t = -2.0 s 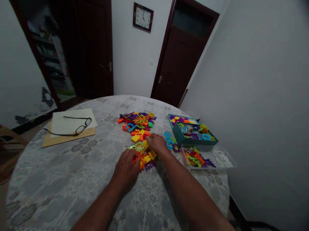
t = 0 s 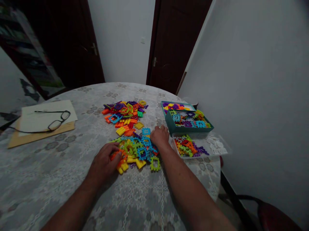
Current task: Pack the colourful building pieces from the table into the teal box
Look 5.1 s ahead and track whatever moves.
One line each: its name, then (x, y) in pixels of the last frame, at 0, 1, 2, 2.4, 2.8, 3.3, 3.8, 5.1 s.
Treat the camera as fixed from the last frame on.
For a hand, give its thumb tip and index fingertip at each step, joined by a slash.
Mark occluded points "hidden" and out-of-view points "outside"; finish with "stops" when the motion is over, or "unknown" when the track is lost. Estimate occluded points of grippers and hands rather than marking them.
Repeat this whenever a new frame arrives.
orange square building piece: (119, 157) (120, 153) (129, 145) (127, 145) (125, 146) (125, 146) (134, 146) hidden
blue square grid piece: hidden hidden hidden hidden hidden (148, 158) (147, 158) (139, 147)
blue square frame piece: hidden (140, 170) (140, 155) (138, 169) stops
left hand: (121, 152)/(120, 153) (119, 149)/(119, 148) (127, 142)/(126, 143) unknown
right hand: (155, 131)/(156, 129) (160, 135)/(159, 133) (139, 162)/(140, 144) (155, 150)/(149, 140) (146, 162)/(140, 160) (155, 154)/(149, 147) (151, 154)/(147, 151) (158, 167)/(158, 170)

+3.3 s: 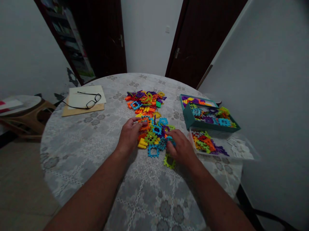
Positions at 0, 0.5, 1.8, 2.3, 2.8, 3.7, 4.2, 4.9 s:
orange square building piece: (143, 129) (151, 130) hidden hidden hidden hidden hidden hidden
green square frame piece: (170, 161) (170, 161) (169, 154) (165, 144) (157, 134) (162, 133) (163, 134) hidden
blue square grid piece: (163, 144) (162, 143) (155, 132) (158, 136) hidden hidden hidden hidden
blue square frame piece: hidden hidden (171, 142) (171, 142) (171, 142) (167, 135) (165, 137) (207, 114)
left hand: (143, 124)/(141, 120) (153, 129)/(154, 127) (154, 129)/(153, 123) (164, 137)/(165, 135) (160, 132)/(160, 128) (161, 132)/(160, 127) (167, 136)/(165, 130) (157, 131)/(157, 129)
right hand: (170, 142)/(164, 134) (167, 141)/(163, 137) (172, 154)/(172, 156) (169, 139)/(166, 140) (177, 135)/(174, 133) (177, 131)/(172, 137) (170, 133)/(168, 132) (207, 115)/(207, 112)

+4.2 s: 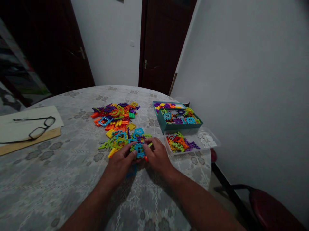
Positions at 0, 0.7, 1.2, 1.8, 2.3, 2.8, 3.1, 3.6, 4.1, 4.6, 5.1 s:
blue square frame piece: (140, 151) (174, 118) (175, 115) hidden hidden hidden hidden hidden hidden hidden hidden
green square grid piece: hidden hidden (129, 157) (129, 157) (129, 157) (129, 157) (129, 157) (129, 156) (132, 155) (118, 147) (125, 147)
blue square frame piece: hidden (133, 145) (133, 145) (133, 145) (133, 145) (133, 145) (133, 145) (133, 145) (133, 145) (134, 144) (140, 146)
orange ridged connector piece: (146, 158) (146, 158) (146, 158) (146, 158) (147, 156) (145, 149) (145, 152) (143, 154) hidden hidden hidden
left hand: (141, 149)/(139, 143) (129, 147)/(130, 144) (122, 145)/(125, 143) (117, 144)/(121, 142) (114, 143)/(118, 141) (113, 150)/(116, 144) (118, 162)/(119, 151) (124, 165)/(126, 152) (129, 157)/(131, 152) (117, 144)/(113, 145) (126, 151)/(126, 143)
right hand: (144, 145)/(143, 144) (174, 119)/(174, 116) (180, 117)/(178, 114) (182, 118)/(178, 116) (145, 159)/(146, 153) (147, 150)/(146, 149) (144, 153)/(142, 153) (142, 157)/(143, 158) (144, 154)/(145, 154) (142, 151)/(137, 145) (142, 151)/(138, 150)

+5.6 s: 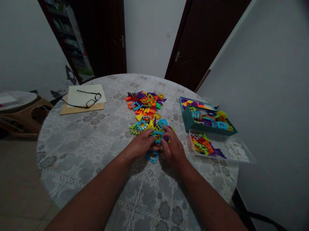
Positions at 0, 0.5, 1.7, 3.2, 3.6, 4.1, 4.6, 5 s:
blue square frame piece: (153, 157) (153, 157) (153, 157) (150, 156) (155, 151) (160, 138) (149, 132) (149, 132)
blue square frame piece: (159, 134) (150, 130) hidden hidden hidden hidden hidden hidden
purple square building piece: (166, 138) (165, 135) (152, 135) (143, 130) (146, 131) (155, 135) (149, 133) (149, 133)
left hand: (159, 139)/(158, 135) (151, 129)/(150, 124) (153, 134)/(153, 129) (144, 122)/(143, 124) (147, 121)/(147, 127) (161, 140)/(160, 136) (150, 131)/(148, 129) (150, 130)/(151, 131)
right hand: (164, 140)/(162, 136) (164, 140)/(163, 136) (171, 133)/(169, 128) (152, 165)/(154, 162) (157, 160)/(157, 159) (160, 147)/(159, 146) (174, 138)/(172, 135) (170, 139)/(172, 135)

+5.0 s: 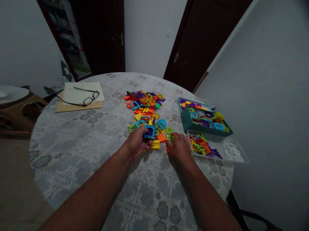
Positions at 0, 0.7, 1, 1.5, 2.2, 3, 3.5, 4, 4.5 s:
blue square frame piece: (149, 132) (153, 133) (155, 133) (165, 136) hidden hidden hidden hidden hidden
green square grid piece: (170, 138) (157, 140) (159, 144) (162, 144) (205, 108) hidden hidden hidden hidden
orange ridged connector piece: (168, 150) (168, 150) (168, 150) (168, 150) (168, 150) (168, 150) (168, 150) (163, 144) (157, 150)
left hand: (149, 130)/(150, 131) (158, 128)/(157, 134) (163, 135)/(158, 134) (164, 136)/(161, 128) (156, 128)/(155, 128) (155, 131)/(156, 132) (144, 125)/(145, 125) (146, 132)/(148, 132) (147, 148)/(150, 145)
right hand: (169, 140)/(171, 135) (164, 141)/(162, 137) (159, 142)/(163, 130) (165, 142)/(165, 133) (202, 108)/(204, 108) (200, 110)/(200, 109) (181, 132)/(178, 128) (160, 147)/(159, 139) (155, 152)/(153, 146)

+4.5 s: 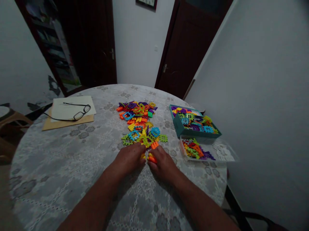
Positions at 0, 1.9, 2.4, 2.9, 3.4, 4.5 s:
orange ridged connector piece: (153, 159) (165, 154) (165, 155) (166, 156) (172, 154) hidden
yellow ridged connector piece: (150, 155) (167, 149) (165, 151) (164, 150) (172, 144) (180, 109)
orange ridged connector piece: (155, 146) (158, 156) (158, 157) (159, 153) (164, 147) hidden
left hand: (142, 158)/(145, 154) (154, 156)/(156, 152) (155, 158)/(156, 156) (163, 158)/(162, 151) (146, 141)/(147, 139) (126, 135)/(126, 136)
right hand: (151, 162)/(148, 155) (162, 147)/(162, 146) (162, 146)/(161, 147) (164, 143)/(159, 145) (165, 145)/(163, 139) (180, 108)/(181, 107)

